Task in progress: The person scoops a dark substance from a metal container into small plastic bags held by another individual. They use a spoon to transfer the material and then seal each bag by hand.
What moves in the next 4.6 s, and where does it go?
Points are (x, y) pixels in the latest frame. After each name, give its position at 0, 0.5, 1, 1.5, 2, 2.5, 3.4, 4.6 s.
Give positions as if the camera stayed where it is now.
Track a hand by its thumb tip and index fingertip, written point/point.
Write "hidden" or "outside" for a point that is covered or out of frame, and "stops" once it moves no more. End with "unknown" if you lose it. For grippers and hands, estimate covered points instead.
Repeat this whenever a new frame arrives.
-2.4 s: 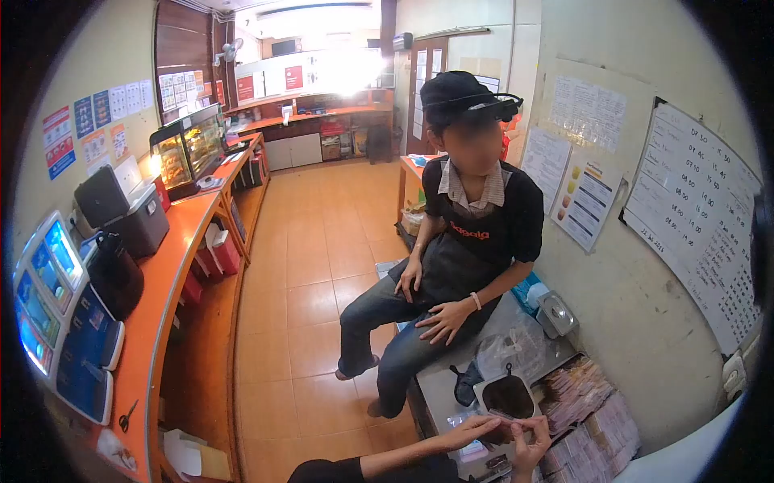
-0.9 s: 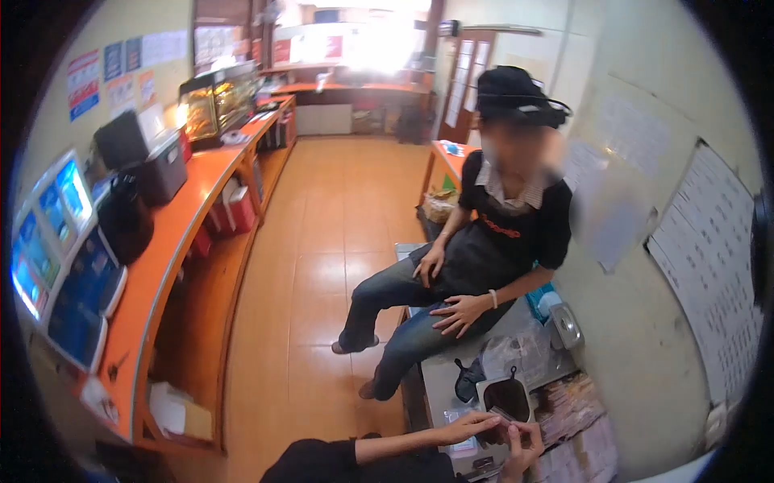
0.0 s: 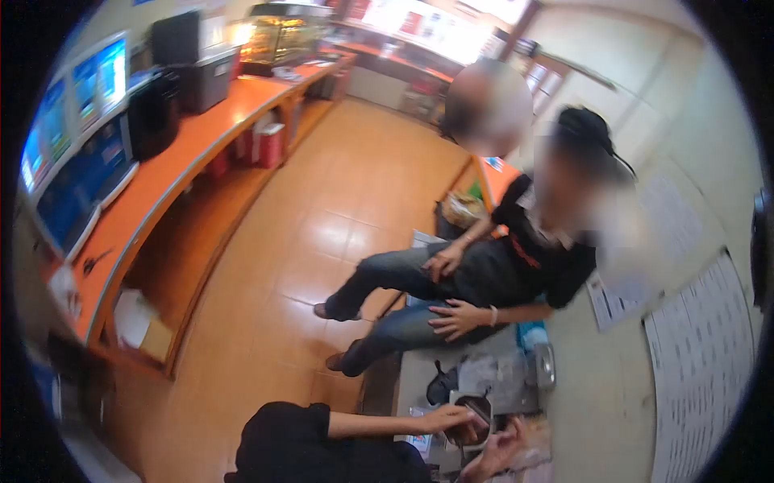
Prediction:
small plastic bag of dark powder: (466, 427) (466, 416) (464, 430) (462, 424) (463, 447) (475, 453) (509, 437) (496, 432)
small plastic bag of dark powder: (434, 470) (434, 470) (439, 473) (428, 466) (456, 450) (469, 456) (507, 441) (494, 435)
left hand: (472, 415)/(483, 425) (471, 400)/(479, 407) (470, 417)/(476, 426) (470, 413)/(476, 420) (468, 429)/(468, 444) (478, 443)/(484, 444) (466, 440)/(482, 418) (455, 408)/(466, 401)
right hand: (477, 441)/(463, 442) (499, 468)/(490, 470) (436, 481)/outside (443, 471)/(447, 468) (484, 444)/(487, 440) (499, 445)/(511, 445) (519, 434)/(519, 435) (503, 435)/(505, 440)

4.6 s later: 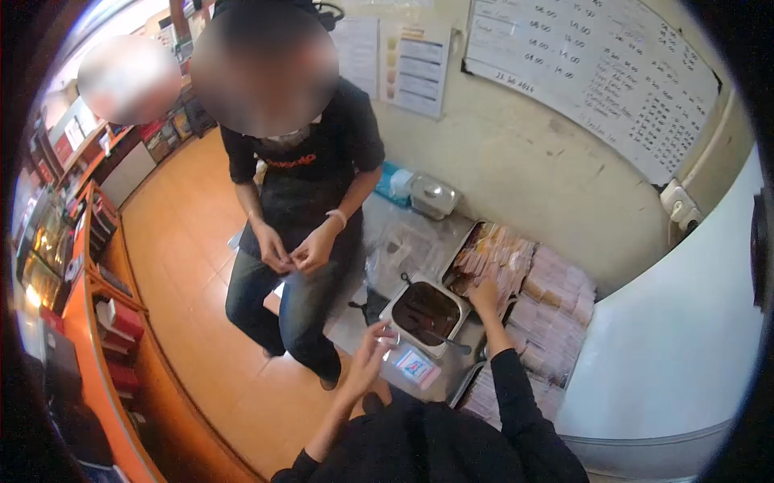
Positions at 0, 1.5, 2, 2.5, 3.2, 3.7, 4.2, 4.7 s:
clear zip bag: hidden (388, 342) (387, 351) (387, 352) (381, 352) (372, 352) (364, 354) (362, 356)
left hand: (385, 342)/(387, 323) (387, 345)/(374, 344) (381, 347)/(378, 343) (380, 340)/(377, 342) (377, 337)/(378, 343) (359, 335)/(361, 339) (345, 345)/(356, 346) (351, 354)/(349, 352)
right hand: (472, 282)/(480, 281) (383, 368)/(383, 354) (396, 363)/(396, 357) (391, 365)/(396, 346) (378, 364)/(380, 341) (385, 360)/(386, 346) (369, 350)/(374, 345) (372, 359)/(374, 359)

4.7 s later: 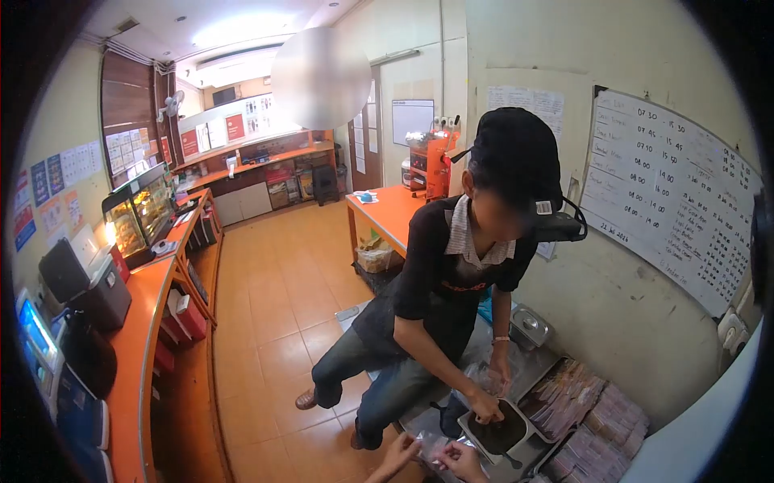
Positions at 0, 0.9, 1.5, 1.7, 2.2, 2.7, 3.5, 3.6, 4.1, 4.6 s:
clear zip bag: (429, 447) (434, 457) (446, 455) (452, 455) (445, 455) (445, 454) (439, 458) (439, 458) (450, 465) (470, 469)
black long-handled measuring spoon: (505, 455) (505, 455) (505, 455) (505, 455) (505, 455) (511, 440) (512, 445) (511, 446) (516, 441) (517, 442)
left hand: (419, 442)/(416, 441) (430, 456)/(420, 440) (449, 470)/(448, 436) (447, 468)/(452, 447) (449, 462)/(442, 445) (451, 463)/(443, 443) (445, 464)/(438, 445) (445, 465)/(437, 445) (458, 474)/(456, 453) (478, 480)/(481, 453)
right hand: (438, 451)/(440, 452) (444, 452)/(452, 443) (452, 455)/(455, 454) (459, 453)/(464, 455) (516, 448)/(533, 442) (510, 437)/(505, 438) (513, 449)/(514, 446) (512, 450)/(513, 447) (515, 441)/(518, 440) (519, 439)/(513, 442)

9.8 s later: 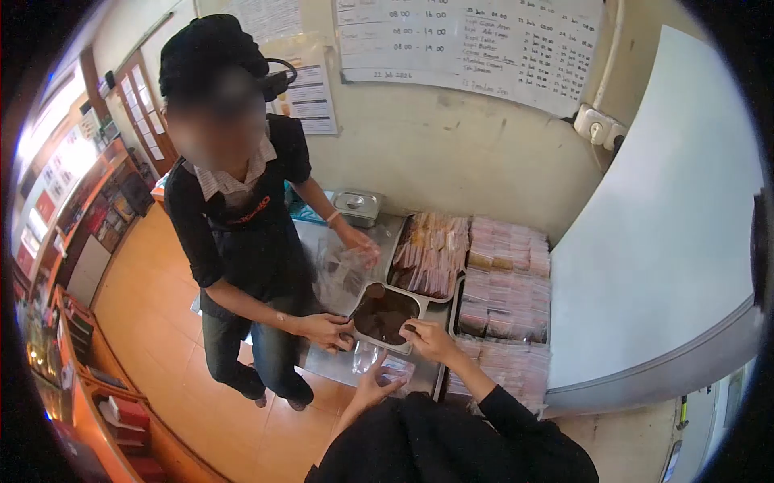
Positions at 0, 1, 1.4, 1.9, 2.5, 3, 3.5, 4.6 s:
black long-handled measuring spoon: (404, 328) (384, 332) (401, 331) (395, 324) (388, 330) (387, 330) (389, 328) (394, 324)
left hand: (401, 382)/(383, 351) (400, 378)/(386, 350) (399, 373)/(383, 349) (401, 373)/(385, 348) (402, 371)/(384, 346) (406, 373)/(392, 348) (408, 375)/(394, 349) (390, 370)/(364, 337)
right hand: (404, 332)/(403, 328) (388, 335)/(385, 332) (403, 334)/(402, 330) (397, 328)/(396, 323) (386, 329)/(386, 326) (390, 330)/(389, 330) (391, 330)/(388, 329) (394, 326)/(390, 324)

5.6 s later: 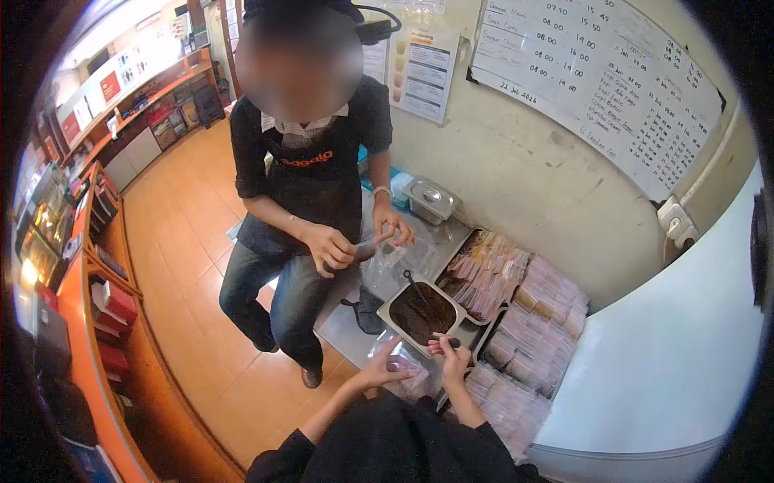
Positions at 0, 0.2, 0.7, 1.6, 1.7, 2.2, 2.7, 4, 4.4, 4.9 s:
clear zip bag: (400, 365) (400, 365) (371, 343) (383, 298) (386, 294) (393, 290) (423, 297) (431, 298) stops
black long-handled measuring spoon: (440, 339) (434, 333) (440, 325) (462, 310) (467, 307) (464, 315) (476, 305) (472, 322) (459, 337) (449, 334)
left hand: (411, 375)/(401, 336) (411, 376)/(402, 337) (386, 348)/(376, 327) (394, 306)/(380, 280) (398, 303)/(383, 276) (403, 303)/(387, 275) (436, 308)/(420, 273) (444, 305)/(429, 270) stops
right hand: (443, 336)/(436, 334) (458, 336)/(450, 334) (468, 339)/(458, 335) (495, 330)/(485, 325) (502, 325)/(491, 320) (498, 333)/(488, 328) (517, 325)/(506, 317) (505, 347)/(498, 335) (472, 360)/(473, 348) (460, 359)/(458, 352)

